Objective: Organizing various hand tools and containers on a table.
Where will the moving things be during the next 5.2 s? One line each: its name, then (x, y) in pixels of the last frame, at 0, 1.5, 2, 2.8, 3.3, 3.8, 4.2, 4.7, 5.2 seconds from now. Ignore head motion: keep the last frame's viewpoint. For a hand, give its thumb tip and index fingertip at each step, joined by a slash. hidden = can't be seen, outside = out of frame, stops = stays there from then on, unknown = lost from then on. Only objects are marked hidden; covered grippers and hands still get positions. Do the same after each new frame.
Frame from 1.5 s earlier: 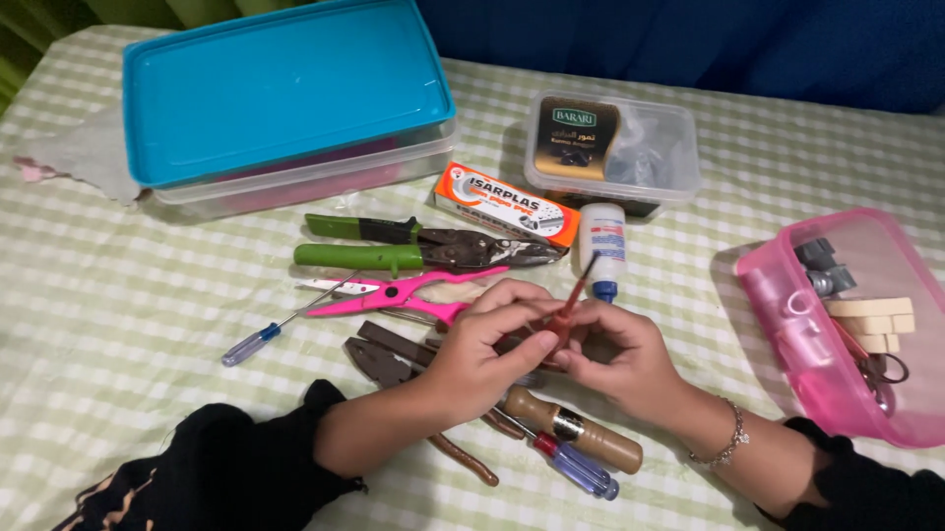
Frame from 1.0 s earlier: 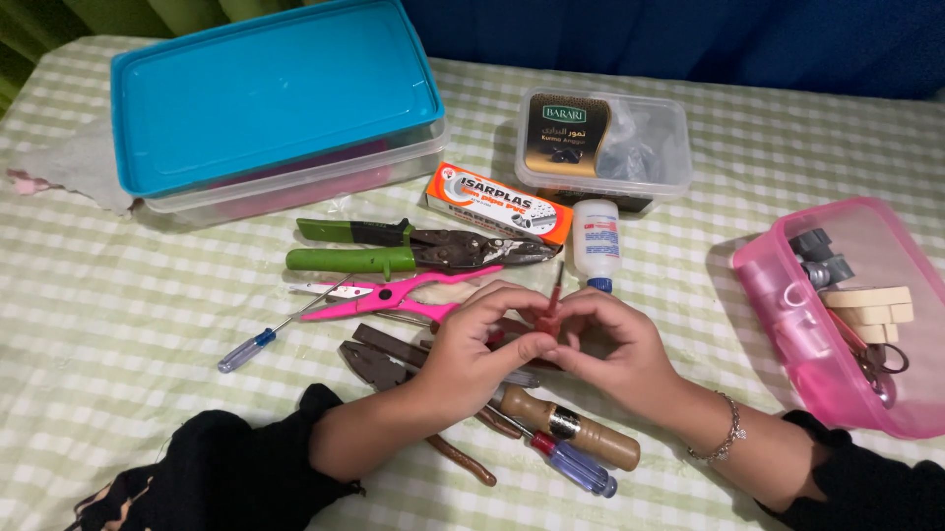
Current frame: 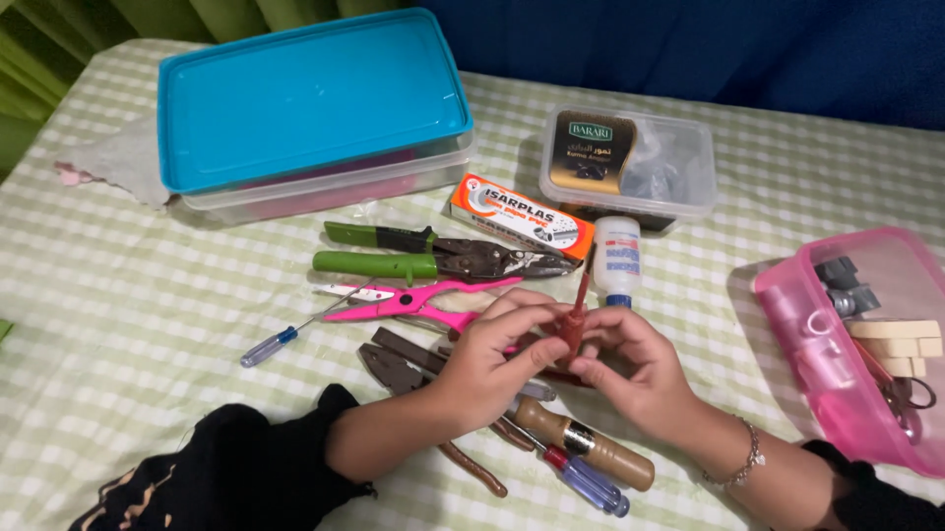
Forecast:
red screwdriver: (577, 311) (573, 323) (580, 314) (578, 346) (582, 353) (585, 354) (583, 344) (573, 344) (562, 331)
left hand: (560, 351)/(568, 318) (559, 353)/(568, 338) (560, 358)/(568, 330) (573, 379)/(587, 335) (572, 372)/(585, 342) (574, 382)/(577, 345) (561, 357)/(576, 335) (561, 357)/(575, 342) (543, 328)/(566, 317)
right hand: (577, 369)/(578, 331) (576, 375)/(576, 332) (581, 370)/(568, 340) (581, 375)/(570, 358) (582, 368)/(569, 370) (563, 387)/(562, 371) (567, 395)/(564, 380) (569, 397)/(566, 373) (588, 373)/(594, 337)

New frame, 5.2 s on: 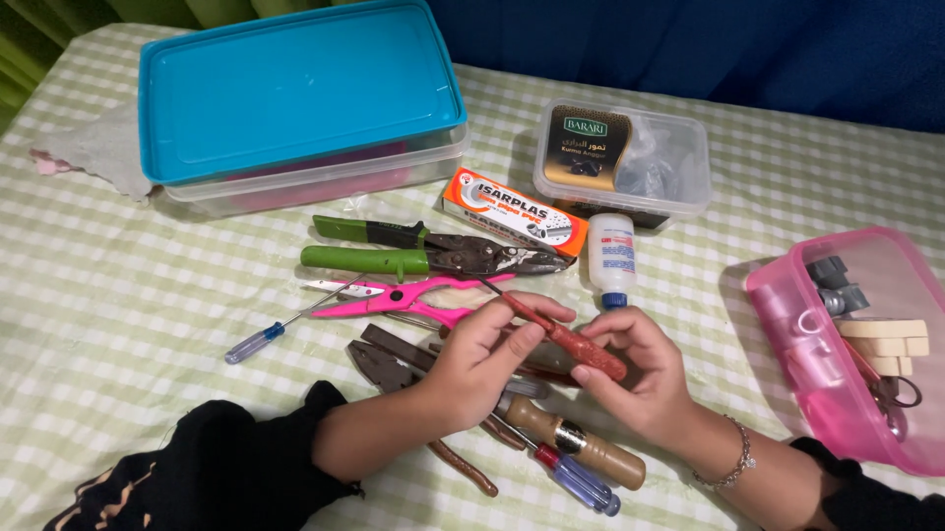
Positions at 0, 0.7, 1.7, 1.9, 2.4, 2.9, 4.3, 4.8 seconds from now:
left hand: (537, 328)/(559, 317) (528, 320)/(540, 318) (538, 324)/(555, 308) (536, 322)/(558, 307) (529, 318)/(548, 306) (532, 329)/(545, 322) (547, 341)/(558, 328) (547, 340)/(556, 328)
right hand: (580, 373)/(587, 337) (598, 359)/(595, 330) (631, 323)/(620, 316) (627, 325)/(618, 305) (617, 337)/(621, 306) (639, 349)/(626, 318) (647, 329)/(629, 317) (649, 327)/(628, 315)

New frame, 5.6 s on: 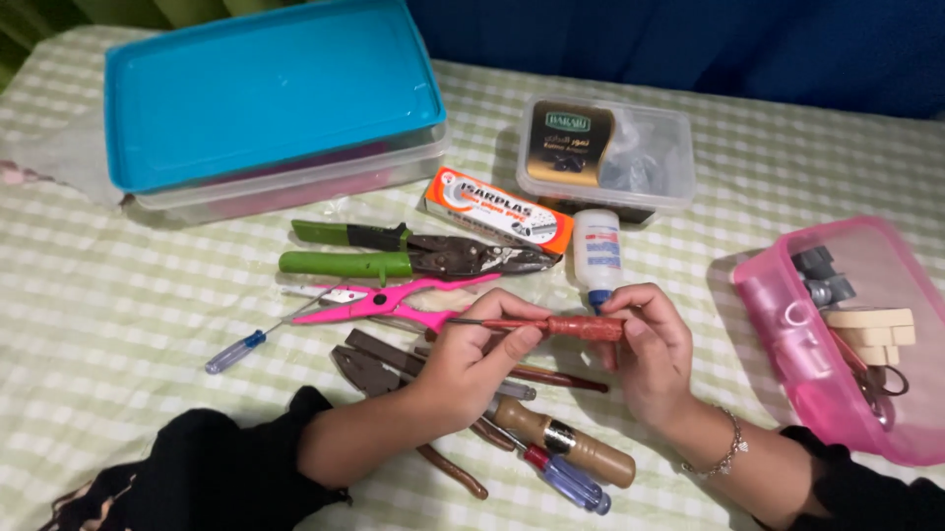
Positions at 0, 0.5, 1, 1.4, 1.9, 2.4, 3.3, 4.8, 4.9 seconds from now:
red screwdriver: (542, 324) (541, 318) (539, 318) (540, 319) (539, 318) (524, 315) (525, 318) (511, 306) (511, 307)
left hand: (533, 333)/(541, 324) (531, 327)/(543, 317) (530, 326)/(541, 312) (532, 327)/(542, 313) (531, 326)/(542, 311) (539, 331)/(551, 299) (536, 338)/(553, 298) (524, 321)/(536, 292) (523, 322)/(536, 288)
right hand: (632, 319)/(610, 309) (638, 313)/(621, 295) (633, 315)/(626, 306) (632, 315)/(620, 306) (629, 315)/(621, 299) (623, 314)/(610, 309) (607, 337)/(608, 322) (577, 348)/(586, 314) (578, 348)/(586, 314)

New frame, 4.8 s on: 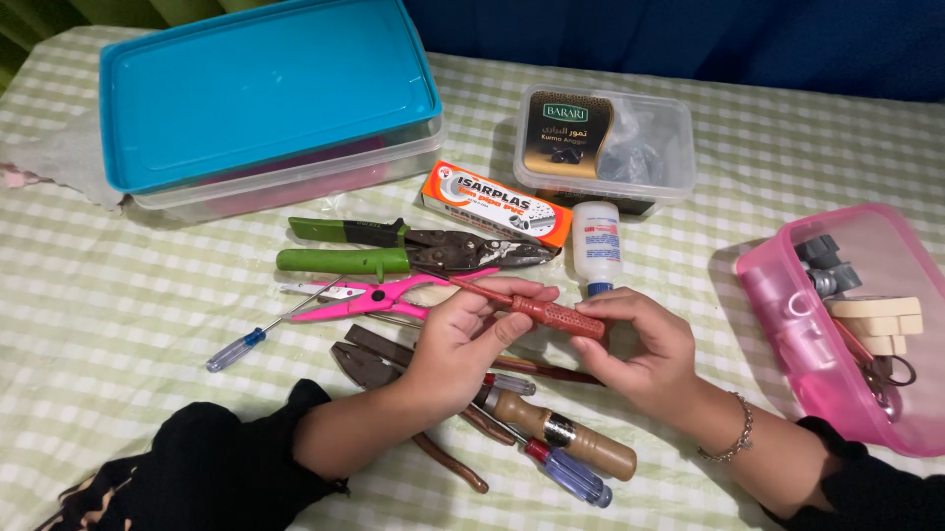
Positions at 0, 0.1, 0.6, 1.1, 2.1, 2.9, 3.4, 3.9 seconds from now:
right hand: (578, 344)/(587, 310) (580, 344)/(587, 310) (583, 341)/(587, 309) (578, 351)/(599, 322) (592, 349)/(601, 313) (603, 337)/(595, 318) (591, 338)/(595, 308) (593, 341)/(607, 311)

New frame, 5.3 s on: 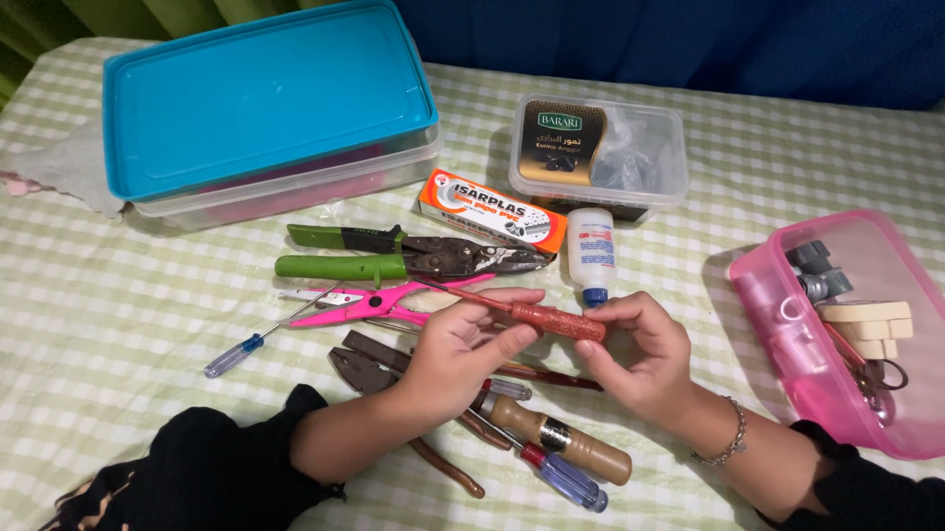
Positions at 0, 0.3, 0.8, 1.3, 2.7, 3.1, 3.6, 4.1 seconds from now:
red screwdriver: (511, 310) (514, 310) (513, 313) (517, 322) (522, 326) (522, 327) (518, 323) (515, 346)
left hand: (527, 333)/(539, 297) (525, 331)/(541, 302) (523, 330)/(534, 300) (530, 340)/(536, 317) (529, 343)/(528, 320) (530, 346)/(536, 308) (527, 345)/(533, 315) (532, 366)/(526, 342)
right hand: (583, 347)/(595, 318) (588, 346)/(594, 320) (590, 347)/(598, 323) (591, 349)/(591, 333) (616, 325)/(596, 335) (628, 326)/(592, 343) (595, 345)/(589, 325) (593, 344)/(577, 348)

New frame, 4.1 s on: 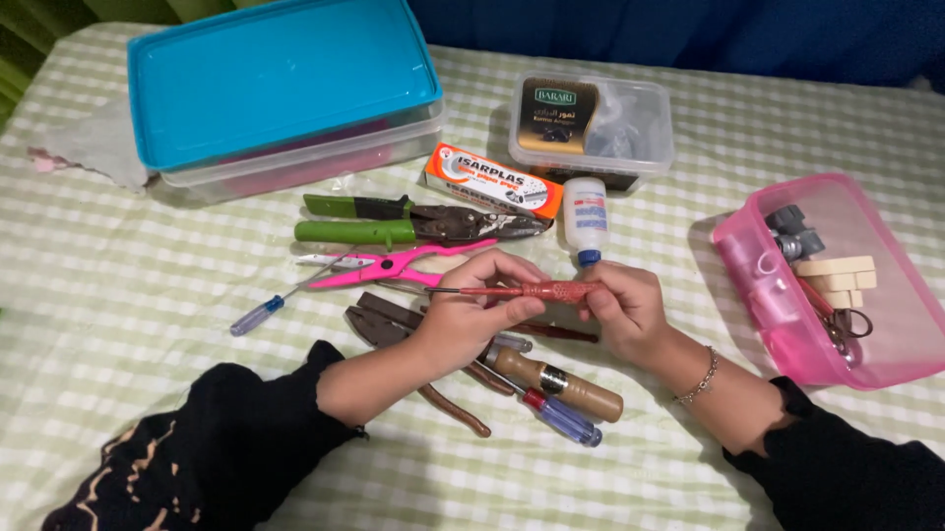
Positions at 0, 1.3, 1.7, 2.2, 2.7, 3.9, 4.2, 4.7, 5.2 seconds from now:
red screwdriver: (521, 292) (511, 263) (514, 266) (513, 267) (513, 268) (522, 275) (524, 278) (520, 278) (514, 273)
left hand: (538, 306)/(532, 286) (524, 275)/(530, 254) (527, 277)/(536, 255) (525, 278)/(532, 258) (527, 277)/(534, 259) (532, 289)/(541, 264) (534, 293)/(547, 259) (531, 291)/(541, 271) (528, 282)/(530, 265)
right hand: (592, 288)/(577, 296) (570, 295)/(579, 256) (568, 300)/(578, 269) (571, 298)/(580, 273) (572, 299)/(580, 275) (587, 303)/(591, 283) (593, 302)/(594, 287) (595, 295)/(590, 283) (576, 304)/(583, 273)

